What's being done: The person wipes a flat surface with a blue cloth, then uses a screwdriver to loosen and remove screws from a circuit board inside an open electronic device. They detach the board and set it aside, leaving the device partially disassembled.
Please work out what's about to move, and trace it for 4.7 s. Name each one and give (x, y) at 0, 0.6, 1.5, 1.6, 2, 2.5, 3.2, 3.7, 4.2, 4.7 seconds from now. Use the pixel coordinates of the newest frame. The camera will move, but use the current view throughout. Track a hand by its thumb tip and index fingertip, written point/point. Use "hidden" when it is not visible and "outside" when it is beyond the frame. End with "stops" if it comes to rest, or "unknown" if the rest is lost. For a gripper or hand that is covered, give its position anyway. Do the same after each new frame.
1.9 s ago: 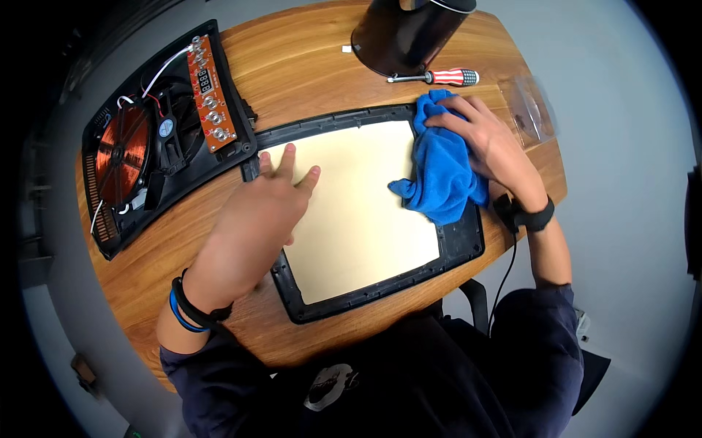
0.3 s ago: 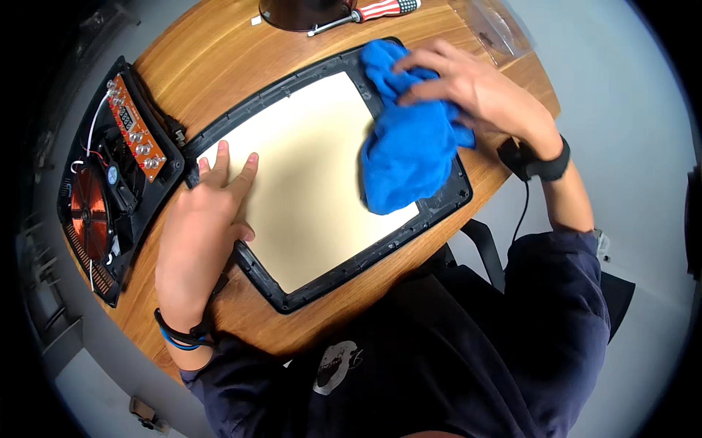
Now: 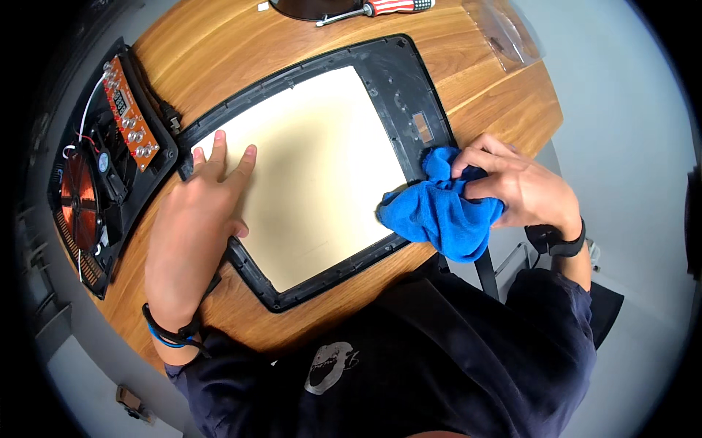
blue cloth: (442, 210) (434, 175) (363, 123) (335, 138) (428, 119) (516, 65) stops
black cooker cover with cream panel: (315, 173) (315, 173) (315, 173) (315, 173) (315, 173) (319, 165) (376, 125) (398, 111) (364, 111) (364, 111)
open induction cooker base with copper coil: (106, 166) (106, 166) (106, 166) (106, 166) (106, 166) (106, 166) (106, 166) (102, 167) (102, 174) (97, 183)
screwdriver with American flag handle: (384, 7) (384, 7) (384, 7) (384, 7) (384, 7) (384, 7) (384, 7) (384, 7) (384, 7) outside
left hand: (224, 217)/(247, 149) (233, 222)/(251, 146) (229, 213)/(251, 141) (234, 213)/(254, 139) (239, 212)/(254, 139) (230, 203)/(246, 140) (242, 191)/(227, 120) (165, 191)/(160, 139) (167, 192)/(175, 142) (178, 226)/(194, 159)
right hand: (488, 220)/(474, 201) (472, 141)/(438, 133) (415, 83)/(351, 61) (390, 97)/(324, 78) (474, 90)/(444, 66) (455, 190)/(389, 133) (476, 168)/(428, 117) (474, 130)/(447, 100) (419, 19)/outside (395, 10)/outside

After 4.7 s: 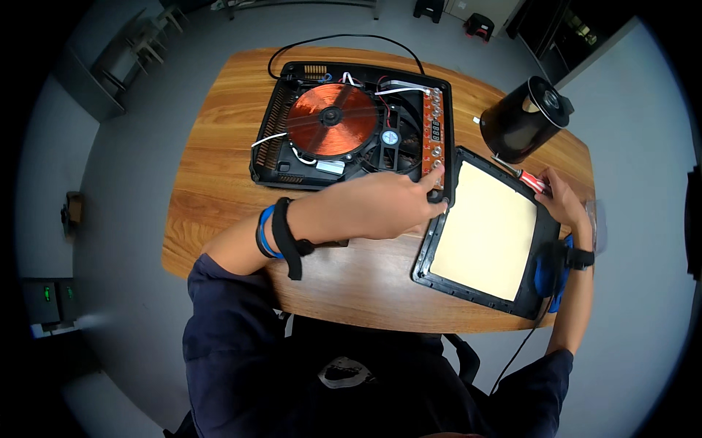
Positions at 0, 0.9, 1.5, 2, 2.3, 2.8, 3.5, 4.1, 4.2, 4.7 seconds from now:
screwdriver with American flag handle: (526, 178) (503, 153) (505, 157) (514, 159) (520, 161) (520, 161) (520, 161) (520, 161) (520, 161) (494, 159)
clear plastic container: (595, 222) (595, 222) (595, 222) (595, 222) (595, 222) (595, 222) (555, 170) (551, 165) (553, 164) (522, 151)
left hand: (402, 220)/(436, 202) (322, 161)/(343, 116) (319, 164)/(338, 117) (322, 162)/(338, 116) (321, 160)/(339, 114) (314, 162)/(333, 115) (316, 161)/(334, 113) (318, 162)/(337, 114) (320, 162)/(337, 114) (326, 164)/(342, 118)
right hand: (538, 196)/(541, 180) (509, 164)/(520, 168) (514, 169)/(518, 159) (481, 149)/(472, 146) (478, 144)/(474, 136) (553, 195)/(555, 185) (555, 181)/(556, 182) (550, 163)/(550, 155) (553, 166)/(551, 157) (512, 179)/(508, 158)

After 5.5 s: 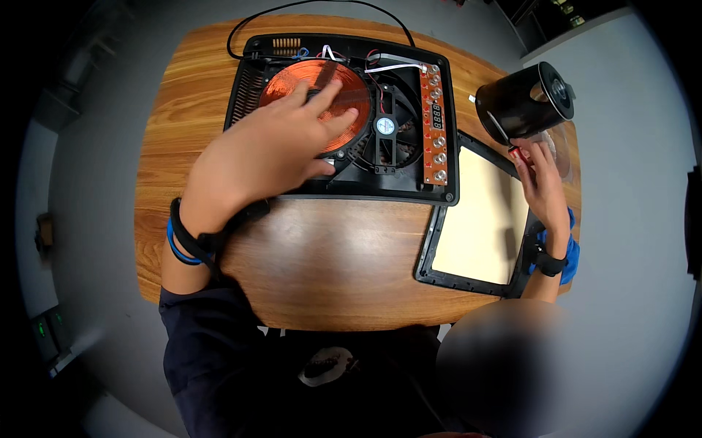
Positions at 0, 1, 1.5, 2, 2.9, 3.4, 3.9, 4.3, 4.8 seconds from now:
screwdriver with American flag handle: (517, 152) (525, 175) (510, 172) (483, 196) (479, 198) (481, 191) (481, 191) (474, 192) (469, 180)
left hand: (323, 169)/(351, 112) (356, 188)/(423, 176) (371, 189)/(422, 176) (375, 182)/(422, 174) stops
right hand: (516, 159)/(514, 144) (528, 187)/(540, 165) (521, 181)/(529, 157) (524, 191)/(514, 174) (520, 201)/(511, 186) (524, 198)/(523, 185) (526, 194)/(519, 181) (523, 197)/(506, 178) (512, 170)/(515, 145)

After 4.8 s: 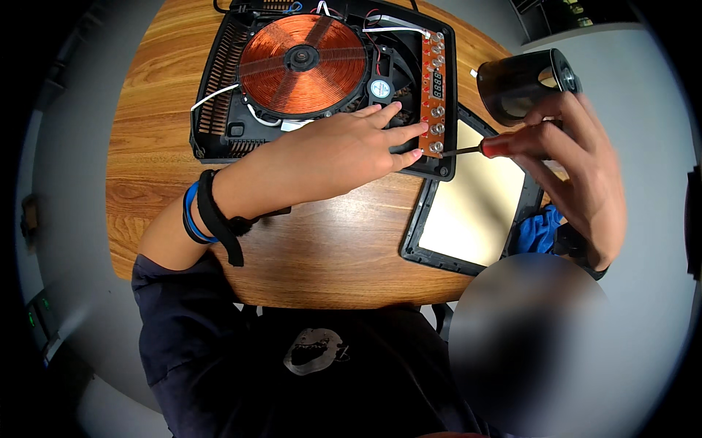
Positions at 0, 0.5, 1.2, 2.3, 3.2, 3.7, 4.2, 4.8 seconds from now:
left hand: (366, 154)/(414, 148) (366, 153)/(414, 147) (366, 151)/(415, 146) (364, 152)/(413, 147) (368, 154)/(411, 148) (366, 150)/(412, 147) (366, 151)/(412, 148) (378, 176)/(410, 150)
right hand: (515, 149)/(521, 123) (514, 147)/(510, 110) (528, 133)/(522, 108) (525, 128)/(535, 110) (524, 111)/(549, 110) (521, 119)/(529, 98) (533, 143)/(538, 119) (535, 158)/(540, 124)

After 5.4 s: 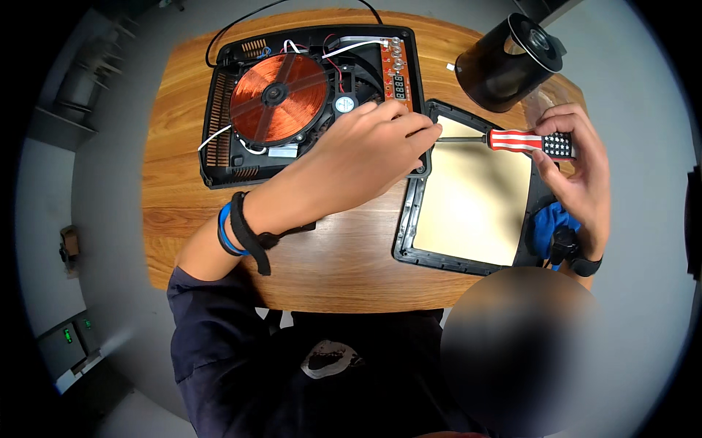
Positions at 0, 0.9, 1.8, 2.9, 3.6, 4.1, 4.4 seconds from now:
screwdriver with American flag handle: (509, 140) (495, 172) (481, 162) (481, 162) (511, 166) (425, 109) (377, 113)
left hand: (411, 163)/(433, 132) (438, 130)/(450, 123) (453, 196)/(446, 186) (365, 165)/(397, 142) (358, 180)/(382, 141) (341, 188)/(370, 159) (344, 183)/(372, 160)
right hand: (537, 155)/(541, 133) (506, 189)/(501, 165) (484, 200)/(481, 185) (558, 127)/(558, 123) (511, 189)/(510, 171) (491, 162)/(497, 147) (470, 148)/(482, 138)

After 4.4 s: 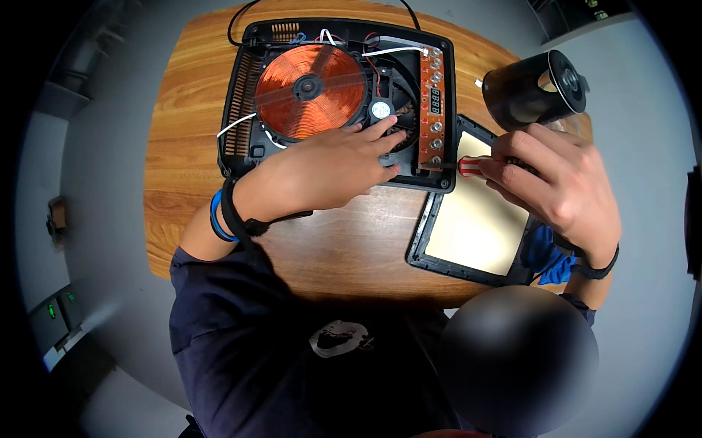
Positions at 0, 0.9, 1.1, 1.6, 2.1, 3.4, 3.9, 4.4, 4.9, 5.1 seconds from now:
screwdriver with American flag handle: (477, 166) (437, 150) (421, 166) (397, 174) (422, 155) (427, 162) (436, 159) (421, 179) (430, 192) (433, 189)
left hand: (365, 185)/(394, 165) (367, 190)/(395, 170) (368, 189)/(396, 169) (370, 181)/(414, 154) (372, 176)/(417, 155) (367, 167)/(418, 155) (365, 170)/(414, 155) (367, 176)/(417, 157) unknown
right hand: (500, 176)/(514, 172) (461, 166)/(460, 116) (468, 190)/(473, 153) (471, 205)/(453, 165) (480, 159)/(472, 123) (485, 174)/(481, 144) (487, 168)/(485, 133) (492, 193)/(491, 182) (495, 223)/(496, 214) (500, 227)/(502, 217)

